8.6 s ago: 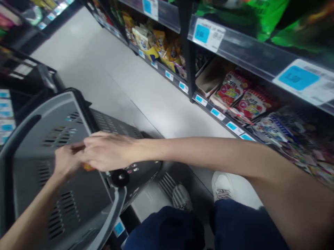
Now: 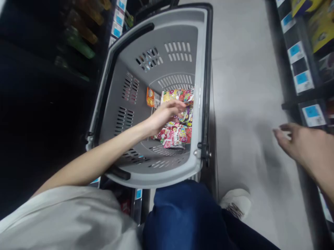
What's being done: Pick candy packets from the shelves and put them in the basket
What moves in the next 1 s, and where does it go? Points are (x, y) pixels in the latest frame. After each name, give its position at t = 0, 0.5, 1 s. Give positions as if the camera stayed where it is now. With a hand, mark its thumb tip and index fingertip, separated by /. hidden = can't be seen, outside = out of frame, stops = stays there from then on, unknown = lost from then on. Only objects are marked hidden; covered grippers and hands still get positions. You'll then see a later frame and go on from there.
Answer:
left hand: (181, 114)/(185, 108) (171, 135)/(177, 134) (162, 111)/(169, 110)

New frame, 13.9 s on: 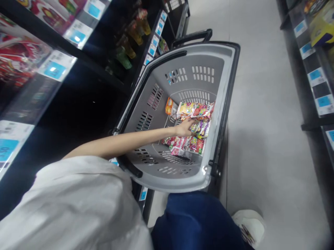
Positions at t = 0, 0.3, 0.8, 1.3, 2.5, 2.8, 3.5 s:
red and white strawberry gummy packet: (202, 110) (202, 112) (203, 114) (181, 86) (179, 89) (179, 89) (177, 109)

